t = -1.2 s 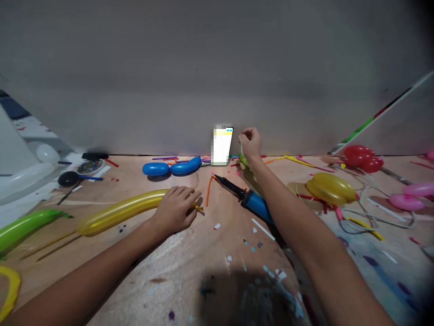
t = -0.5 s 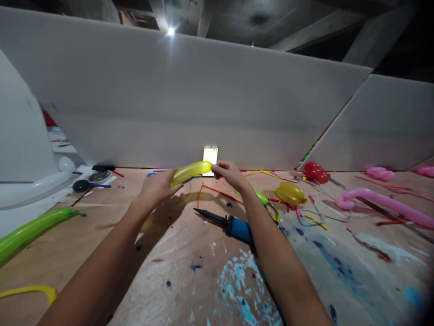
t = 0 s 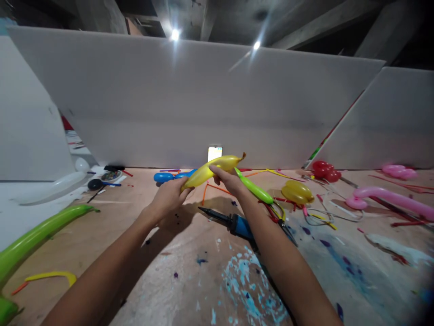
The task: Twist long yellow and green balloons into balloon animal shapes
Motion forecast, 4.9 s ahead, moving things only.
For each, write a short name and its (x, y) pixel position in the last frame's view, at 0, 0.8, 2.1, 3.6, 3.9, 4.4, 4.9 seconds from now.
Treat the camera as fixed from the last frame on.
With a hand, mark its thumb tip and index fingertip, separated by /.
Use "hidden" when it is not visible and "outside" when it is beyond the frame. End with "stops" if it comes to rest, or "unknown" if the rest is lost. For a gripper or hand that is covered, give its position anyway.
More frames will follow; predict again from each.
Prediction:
long inflated yellow balloon: (193, 180) (174, 215) (173, 216) (181, 192) stops
left hand: (193, 187)/(192, 185) (195, 198)/(189, 191) (192, 183)/(196, 199) (195, 195)/(189, 189) (196, 200)/(192, 188) (196, 198)/(190, 185) (197, 197)/(191, 184)
right hand: (211, 167)/(214, 174) (191, 185)/(196, 192) (197, 196)/(195, 190) (201, 187)/(201, 185) stops

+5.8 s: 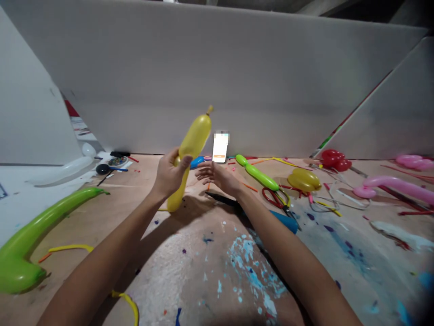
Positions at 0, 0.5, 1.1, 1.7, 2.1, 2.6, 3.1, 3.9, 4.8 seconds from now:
long inflated yellow balloon: (185, 163) (178, 174) (175, 177) (168, 165) (168, 166) (171, 166) (148, 161) (148, 155) (160, 157)
left hand: (192, 154)/(191, 158) (143, 133)/(167, 145) (150, 136)/(173, 147) (156, 140)/(165, 152) (157, 139)/(162, 149) (164, 145)/(160, 149) (102, 117)/(141, 127) (111, 125)/(141, 131) (143, 138)/(153, 142)
right hand: (213, 159)/(199, 167) (191, 176)/(179, 195) (182, 208)/(179, 207) (184, 202)/(185, 198) (183, 197)/(188, 191) (184, 191)/(190, 181) (182, 194)/(166, 209) (182, 205)/(183, 205) (193, 183)/(200, 170)

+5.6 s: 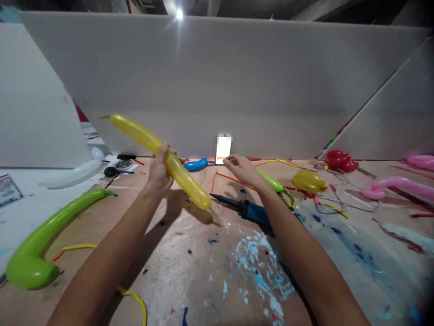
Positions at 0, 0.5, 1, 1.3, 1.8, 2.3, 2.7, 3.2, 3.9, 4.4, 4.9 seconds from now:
long inflated yellow balloon: (167, 158) (177, 173) (175, 196) (184, 194) (190, 191) (180, 206) (147, 209) (187, 180) (194, 180) (198, 168) (205, 163)
short twisted green balloon: (269, 180) (266, 147) (206, 170) (209, 176) (198, 167) (216, 185) (222, 186) (220, 181) (216, 178) (223, 168) (231, 165)
left hand: (169, 142)/(170, 147) (188, 155)/(186, 153) (200, 177)/(198, 166) (208, 172)/(204, 164) (201, 166)/(203, 170) (206, 196)/(206, 190) (201, 186)/(206, 177) (208, 173)/(199, 158) (200, 162)/(204, 164) (205, 168)/(201, 152) (188, 160)/(192, 152)
right hand: (226, 162)/(228, 162) (261, 160)/(270, 154) (211, 181)/(209, 169) (205, 183)/(204, 171) (212, 180)/(205, 169) (213, 187)/(203, 183) (213, 176)/(213, 178) (209, 173)/(212, 152) (209, 172)/(210, 164) (214, 175)/(213, 166) (222, 169)/(221, 163)

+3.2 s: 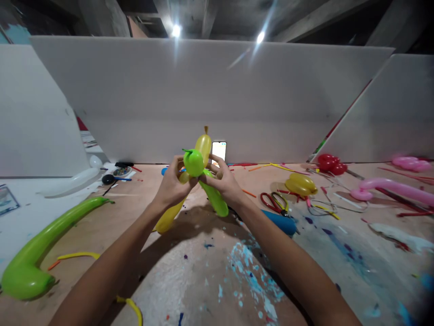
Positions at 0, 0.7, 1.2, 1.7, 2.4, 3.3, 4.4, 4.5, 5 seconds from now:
long inflated yellow balloon: (182, 186) (189, 186) (192, 174) (199, 169) (215, 168) (208, 189) (206, 183) (206, 181) (203, 181)
short twisted green balloon: (209, 186) (203, 183) (210, 174) (218, 171) (239, 171) (253, 196) (229, 189) (230, 188) (225, 188)
long curved green balloon: (49, 230) (49, 230) (49, 230) (49, 230) (64, 229) (187, 205) (181, 213) (179, 214) (175, 213)
left hand: (202, 178)/(193, 165) (194, 168)/(198, 170) (198, 174)/(195, 159) (183, 167)/(186, 159) (109, 197)/(102, 191) (206, 170)/(205, 164) (208, 186)/(206, 180) (208, 185)/(205, 179) (204, 183)/(199, 179)
right hand: (201, 179)/(205, 159) (202, 178)/(203, 170) (207, 180)/(207, 172) (214, 175)/(214, 169) (232, 167)/(231, 166) (228, 181)/(223, 184) (230, 156)/(220, 170) (224, 160)/(219, 173) (225, 166)/(226, 168)

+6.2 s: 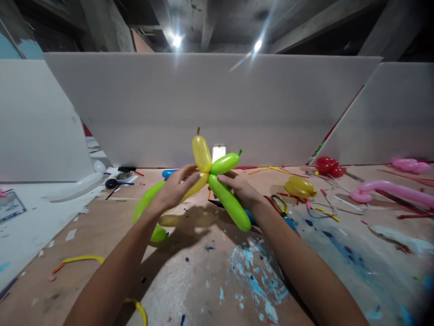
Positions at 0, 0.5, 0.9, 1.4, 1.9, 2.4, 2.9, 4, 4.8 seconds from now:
long inflated yellow balloon: (199, 183) (204, 160) (185, 189) (184, 187) (193, 189) (170, 189) (203, 176) (184, 208) (162, 194)
short twisted green balloon: (221, 191) (210, 185) (210, 196) (211, 194) (215, 215) (228, 209) (212, 200) (218, 200) (191, 190)
long curved green balloon: (144, 204) (107, 222) stops
right hand: (217, 177)/(213, 176) (210, 194)/(205, 180) (204, 183)/(207, 172) (206, 180)/(204, 166) (210, 172)/(206, 177) (217, 168)/(215, 169) (201, 184)/(199, 176) (206, 187)/(200, 180) (207, 181)/(207, 177)

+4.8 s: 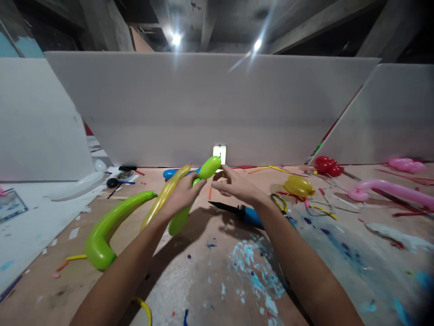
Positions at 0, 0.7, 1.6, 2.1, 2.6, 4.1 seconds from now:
short twisted green balloon: (193, 188) (195, 186) (196, 189) (198, 196) (184, 189) (191, 189)
left hand: (209, 181)/(208, 180) (213, 189)/(210, 176) (207, 175)/(200, 167) (202, 173)/(192, 159) (190, 176)/(191, 156) (195, 174)/(199, 164)
right hand: (209, 179)/(208, 176) (216, 187)/(213, 175) (205, 182)/(207, 180) (198, 187)/(190, 191) (193, 197)/(183, 219) (198, 195)/(195, 214)

